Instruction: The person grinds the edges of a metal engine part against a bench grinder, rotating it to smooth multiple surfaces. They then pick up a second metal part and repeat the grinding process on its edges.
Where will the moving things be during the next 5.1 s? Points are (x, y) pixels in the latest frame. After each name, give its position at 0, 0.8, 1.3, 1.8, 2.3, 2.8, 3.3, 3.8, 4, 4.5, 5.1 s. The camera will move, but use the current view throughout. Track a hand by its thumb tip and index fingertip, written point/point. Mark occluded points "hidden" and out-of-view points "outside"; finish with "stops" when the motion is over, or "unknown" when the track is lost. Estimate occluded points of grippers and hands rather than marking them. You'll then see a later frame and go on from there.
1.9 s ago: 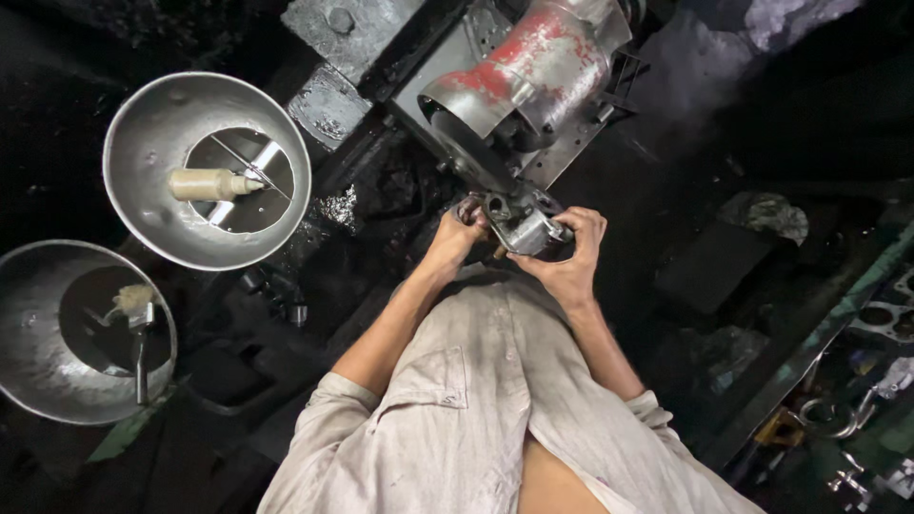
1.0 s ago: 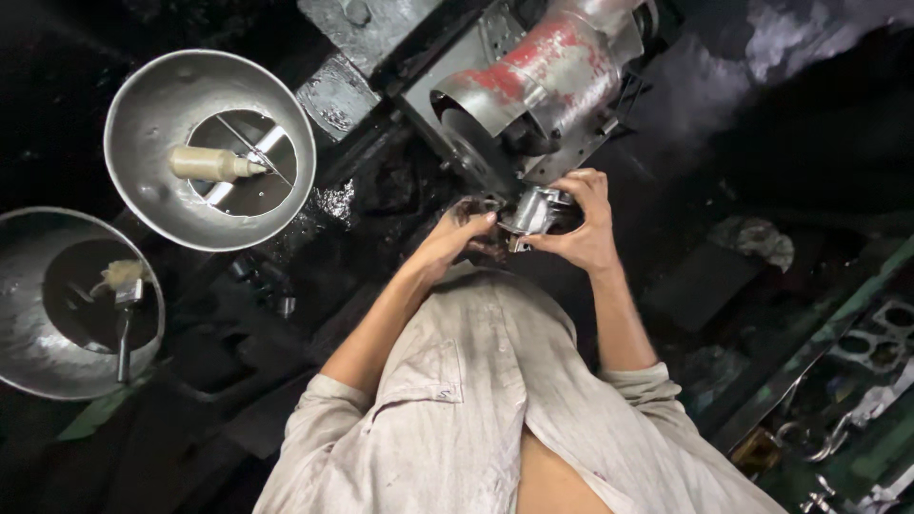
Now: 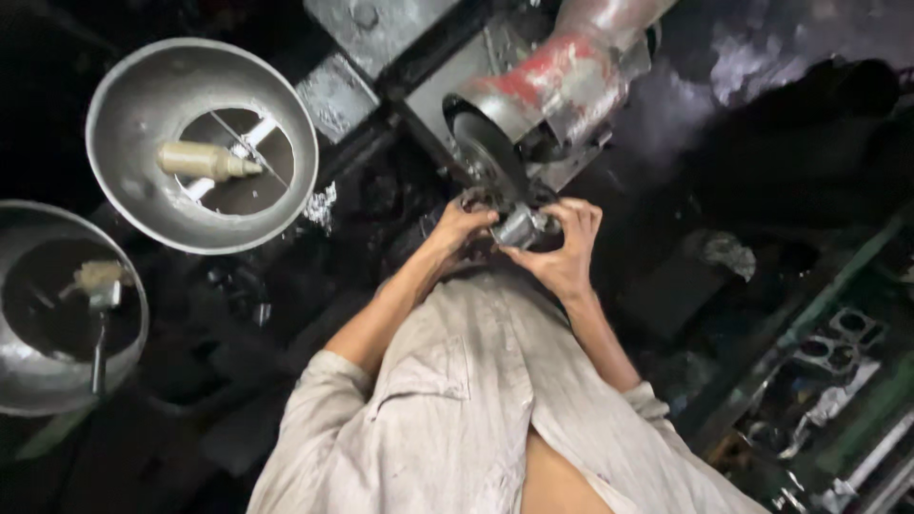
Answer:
finned metal cylinder head: (516, 228) (528, 247) (532, 230) (529, 218) (567, 238) (527, 261) (510, 223) (507, 215) (512, 218) (506, 226) (501, 222)
left hand: (494, 218)/(495, 200) (492, 271)/(502, 216) (499, 230)/(498, 229) (494, 216)/(496, 219) (502, 225)/(505, 214) (486, 258)/(514, 222) (474, 207)/(492, 194) (473, 196)/(487, 188) (481, 204)/(486, 194) (475, 220)/(465, 177) (469, 241)/(490, 196)
right hand: (508, 249)/(543, 217) (509, 285)/(546, 267) (536, 248)/(562, 199) (526, 235)/(553, 188) (579, 282)/(613, 236) (527, 319)/(565, 236) (504, 246)/(535, 197) (498, 239)/(535, 219) (504, 244)/(543, 214) (509, 251)/(541, 203) (496, 247)/(524, 199)

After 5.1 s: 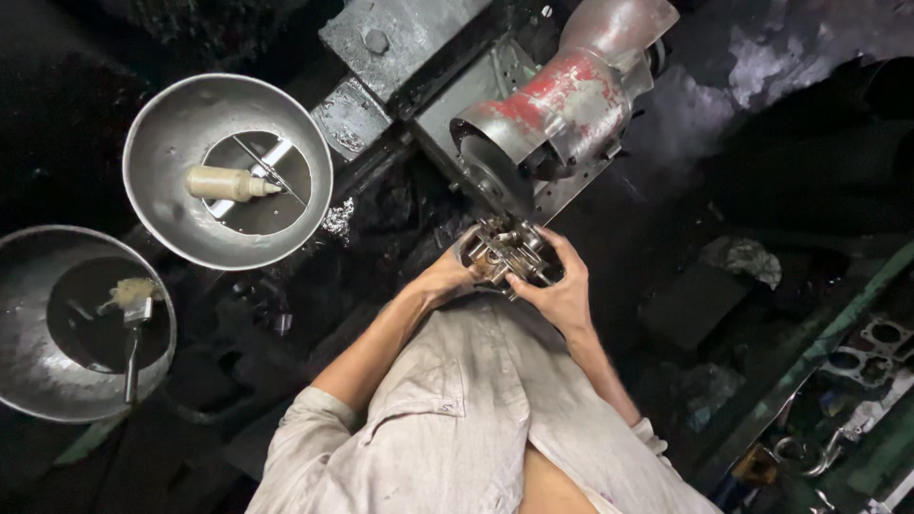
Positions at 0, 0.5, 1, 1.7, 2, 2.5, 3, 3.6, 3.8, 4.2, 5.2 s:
finned metal cylinder head: (513, 254) (526, 250) (504, 249) (534, 257) (538, 251) (512, 247) (540, 254) (511, 236) (504, 234) (519, 247) (516, 262)
left hand: (483, 273)/(502, 228) (495, 259)/(503, 224) (480, 256)/(486, 228) (511, 256)/(511, 225) (513, 250)/(511, 228) (495, 234)/(490, 224) (520, 242)/(531, 226) (487, 218)/(505, 219) (479, 216)/(496, 218) (501, 240)/(510, 227) (505, 262)/(494, 223)
right hand: (509, 278)/(534, 232) (524, 264)/(551, 227) (503, 264)/(527, 224) (537, 271)/(572, 235) (538, 263)/(570, 226) (519, 253)/(544, 222) (554, 274)/(570, 228) (526, 233)/(530, 203) (520, 229)/(523, 203) (533, 251)/(545, 226) (538, 259)/(528, 235)

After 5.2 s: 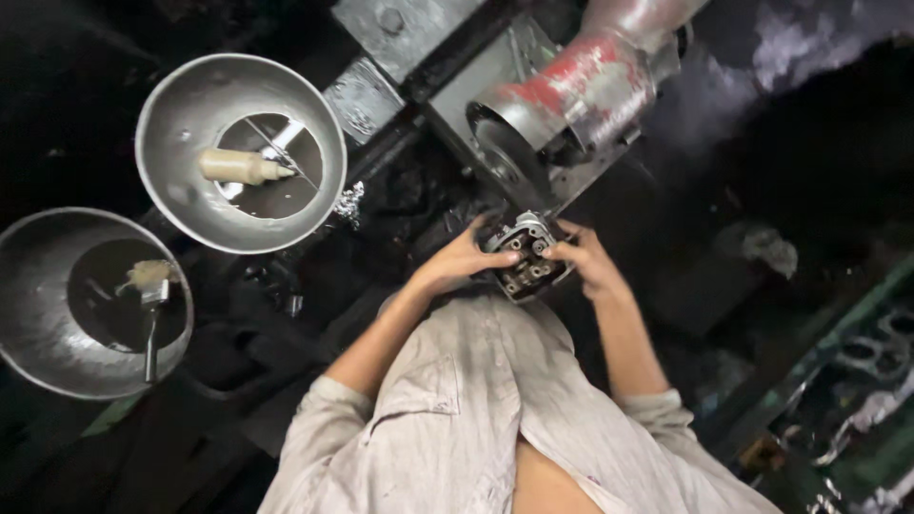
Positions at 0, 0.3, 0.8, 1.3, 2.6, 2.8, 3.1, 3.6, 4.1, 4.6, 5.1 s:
finned metal cylinder head: (524, 257) (544, 251) (525, 229) (513, 237) (511, 246) (527, 263) (533, 260) (557, 235) (538, 235) (581, 261) (537, 251)
left hand: (513, 258)/(502, 217) (520, 241)/(539, 218) (508, 223)/(517, 211) (491, 229)/(494, 216) (492, 246)/(459, 207) (503, 290)/(497, 221) (517, 274)/(515, 241) (529, 244)/(530, 229) (526, 243)/(522, 230) (529, 258)/(519, 228) (514, 241)/(505, 222)
right hand: (546, 254)/(536, 229) (607, 229)/(581, 218) (544, 218)/(553, 212) (532, 220)/(541, 200) (533, 238)/(532, 218) (551, 249)/(537, 232) (599, 235)/(560, 236) (575, 248)/(594, 224) (568, 239)/(574, 223) (616, 272)/(613, 236) (584, 222)/(550, 224)

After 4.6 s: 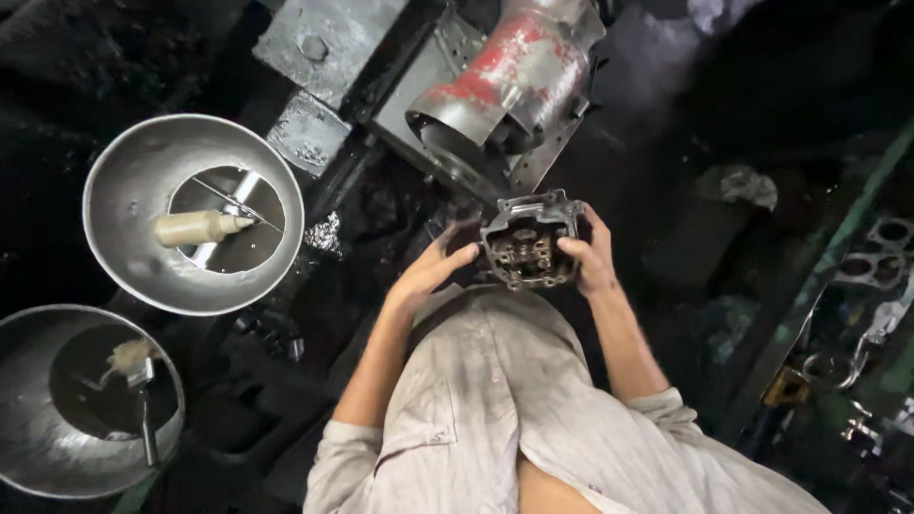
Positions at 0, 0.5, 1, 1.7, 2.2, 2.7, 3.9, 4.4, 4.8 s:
finned metal cylinder head: (530, 241) (487, 240) (472, 229) (486, 226) (469, 214) (458, 224) (475, 207) (473, 227) (492, 195)
left hand: (479, 249)/(469, 220) (459, 236)/(452, 217) (435, 217)/(448, 209) (460, 230)/(463, 204) (428, 202)/(454, 195) (423, 209)/(444, 204) (453, 196)/(465, 184) (461, 225)/(462, 194) (474, 203)/(490, 181)
right hand: (565, 245)/(558, 209) (525, 201)/(494, 210) (501, 189)/(491, 184) (510, 196)/(512, 181) (475, 208)/(490, 177) (472, 210)/(479, 185) (485, 193)/(493, 168) (486, 203)/(486, 188) (496, 210)/(516, 164)

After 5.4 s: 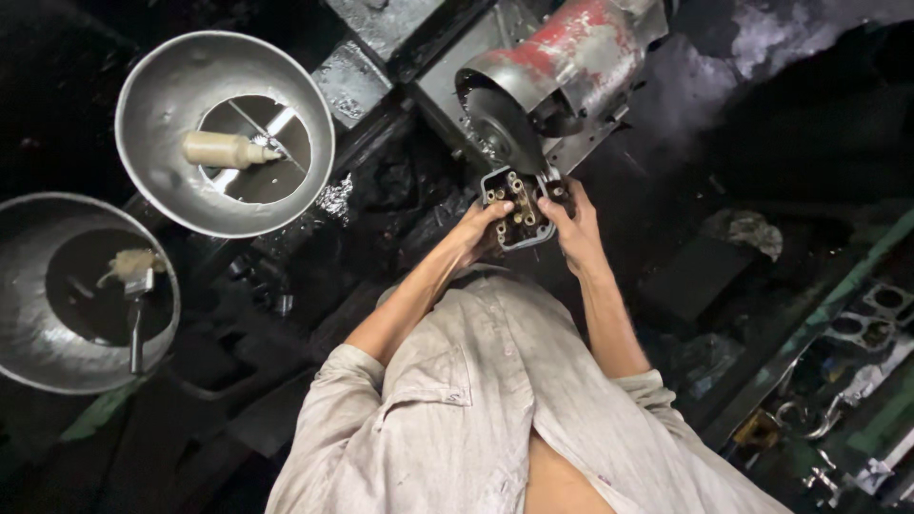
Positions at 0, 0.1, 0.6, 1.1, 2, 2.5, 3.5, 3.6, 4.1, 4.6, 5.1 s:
finned metal cylinder head: (521, 207) (512, 208) (537, 232) (552, 228) (545, 231) (533, 233) (531, 225) (526, 237) (552, 230) (552, 224) (562, 240)
left hand: (510, 205)/(516, 197) (499, 204)/(509, 197) (519, 249)/(525, 196) (513, 225)/(541, 199) (507, 226)/(530, 197) (516, 246)/(517, 195) (511, 251)/(515, 178) (511, 269)/(507, 187) (549, 246)/(541, 201) (548, 219)/(546, 197) (547, 258)/(521, 204)
right hand: (542, 202)/(549, 178) (533, 198)/(538, 178) (550, 253)/(576, 215) (550, 251)/(590, 213) (541, 254)/(581, 215) (540, 255)/(572, 219) (536, 261)/(571, 218) (536, 273)/(568, 226) (579, 235)/(590, 208) (574, 210)/(585, 186) (605, 225)/(584, 203)

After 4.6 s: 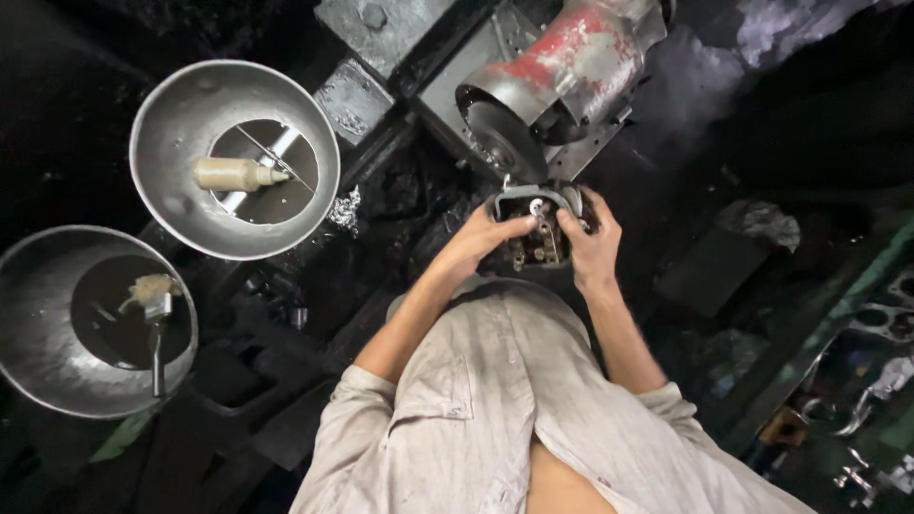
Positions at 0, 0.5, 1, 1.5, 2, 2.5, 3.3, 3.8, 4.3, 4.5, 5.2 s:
finned metal cylinder head: (538, 226) (548, 242) (538, 228) (543, 225) (548, 256) (550, 251) (544, 233) (553, 237) (548, 225) (549, 223) (554, 215)
left hand: (534, 221)/(533, 199) (531, 260)/(505, 207) (514, 234)/(504, 210) (523, 243)/(527, 207) (527, 281)/(536, 223) (513, 251)/(535, 220) (514, 228)/(544, 201) (529, 240)/(544, 200) (536, 216)/(541, 200) (537, 220)/(538, 198) (545, 219)/(550, 194)
right hand: (560, 211)/(572, 187) (591, 226)/(571, 205) (566, 194)/(557, 184) (544, 210)/(571, 188) (554, 275)/(576, 235) (580, 213)/(556, 204) (574, 208)/(570, 183) (596, 243)/(568, 193) (579, 194)/(555, 199) (582, 192)/(558, 197) (594, 171)/(567, 173)

